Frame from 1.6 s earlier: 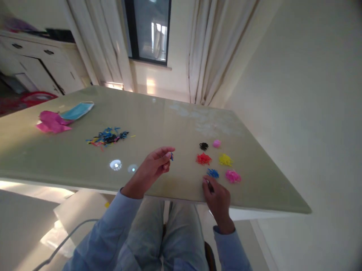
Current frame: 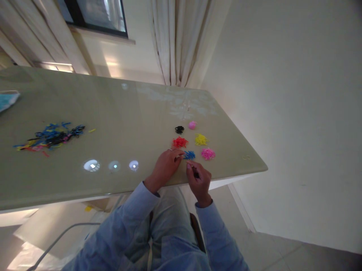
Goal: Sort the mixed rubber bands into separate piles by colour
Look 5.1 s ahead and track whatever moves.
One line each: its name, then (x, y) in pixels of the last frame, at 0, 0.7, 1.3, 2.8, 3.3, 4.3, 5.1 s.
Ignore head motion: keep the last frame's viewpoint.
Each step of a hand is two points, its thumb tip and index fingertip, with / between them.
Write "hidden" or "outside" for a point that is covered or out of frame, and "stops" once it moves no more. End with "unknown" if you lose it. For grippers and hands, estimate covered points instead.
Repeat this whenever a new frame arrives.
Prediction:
blue rubber band: hidden hidden hidden (154, 141) (190, 150) hidden hidden
left hand: (181, 157)/(185, 155) (123, 161)/(128, 160) (127, 167)/(133, 167) (126, 164)/(131, 163) (126, 163)/(129, 162) (127, 163)/(130, 162) (40, 150)/(48, 143)
right hand: (189, 166)/(186, 163) (169, 161)/(169, 160) (84, 136)/(84, 132) (153, 141)/(155, 143) (192, 149)/(191, 152) (170, 165)/(167, 161) (169, 164)/(168, 163)

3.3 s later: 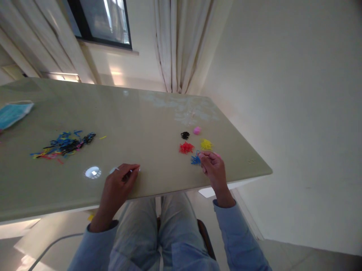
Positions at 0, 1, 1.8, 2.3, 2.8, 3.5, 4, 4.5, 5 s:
blue rubber band: hidden hidden hidden hidden (69, 151) (156, 149) (194, 158) hidden hidden
left hand: (138, 169)/(139, 168) (138, 170)/(140, 169) (56, 157)/(62, 151) unknown
right hand: (200, 155)/(198, 157) (179, 171)/(176, 167) (178, 169)/(176, 168) (177, 168)/(176, 167) (176, 168)/(175, 168) (174, 173)/(171, 173) (178, 182)/(176, 185) (182, 176)/(177, 177) (171, 163)/(170, 166)

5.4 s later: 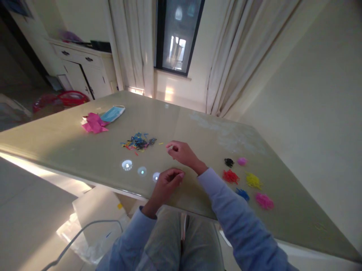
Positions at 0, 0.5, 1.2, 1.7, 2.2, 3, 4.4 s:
black rubber band: hidden hidden hidden hidden (155, 142) (159, 142) (237, 164)
right hand: (169, 150)/(166, 149) (151, 145)/(152, 145) (155, 143)/(154, 145) (155, 145)/(152, 146) (157, 144)/(155, 144) (159, 142)/(158, 142) (239, 165)/(238, 168)

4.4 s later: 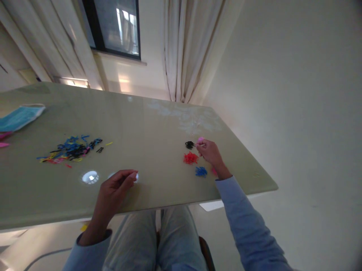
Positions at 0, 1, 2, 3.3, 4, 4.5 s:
black rubber band: (100, 150) (100, 150) (100, 149) (191, 141) (190, 151) (190, 151)
left hand: (137, 174)/(137, 174) (132, 171)/(135, 172) (100, 148)/(104, 152) (189, 142)/(189, 146) (166, 151)/(167, 152) (180, 148)/(181, 148)
right hand: (196, 146)/(196, 148) (156, 175)/(154, 174) (157, 176)/(155, 175) (157, 180)/(156, 182) stops

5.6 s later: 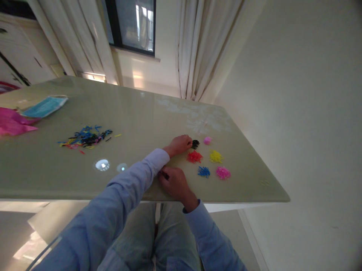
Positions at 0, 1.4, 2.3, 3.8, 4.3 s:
yellow rubber band: (118, 135) (118, 135) (122, 133) (219, 162) hidden
left hand: (190, 144)/(189, 147) (143, 168)/(145, 170) (142, 168)/(145, 169) (138, 167)/(138, 167) (139, 167)/(138, 167)
right hand: (160, 174)/(157, 177) (123, 136)/(119, 135) (124, 132)/(123, 134) (221, 159)/(222, 164) (224, 153)/(222, 156)

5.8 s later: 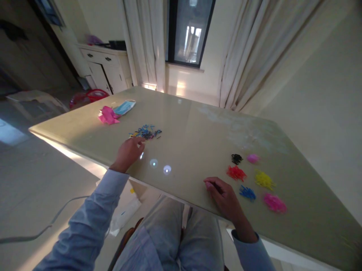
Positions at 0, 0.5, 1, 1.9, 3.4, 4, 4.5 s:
red rubber band: hidden hidden (147, 144) (232, 166) hidden hidden hidden
left hand: (143, 144)/(145, 141) (141, 143)/(143, 145) (148, 145)/(148, 146) (232, 163)/(230, 166) (181, 164)/(184, 164) stops
right hand: (207, 183)/(204, 183) (208, 183)/(205, 183) (207, 183)/(204, 183) (206, 184)/(200, 182) (189, 155)/(187, 156) (163, 137)/(161, 138) (165, 137)/(163, 139)

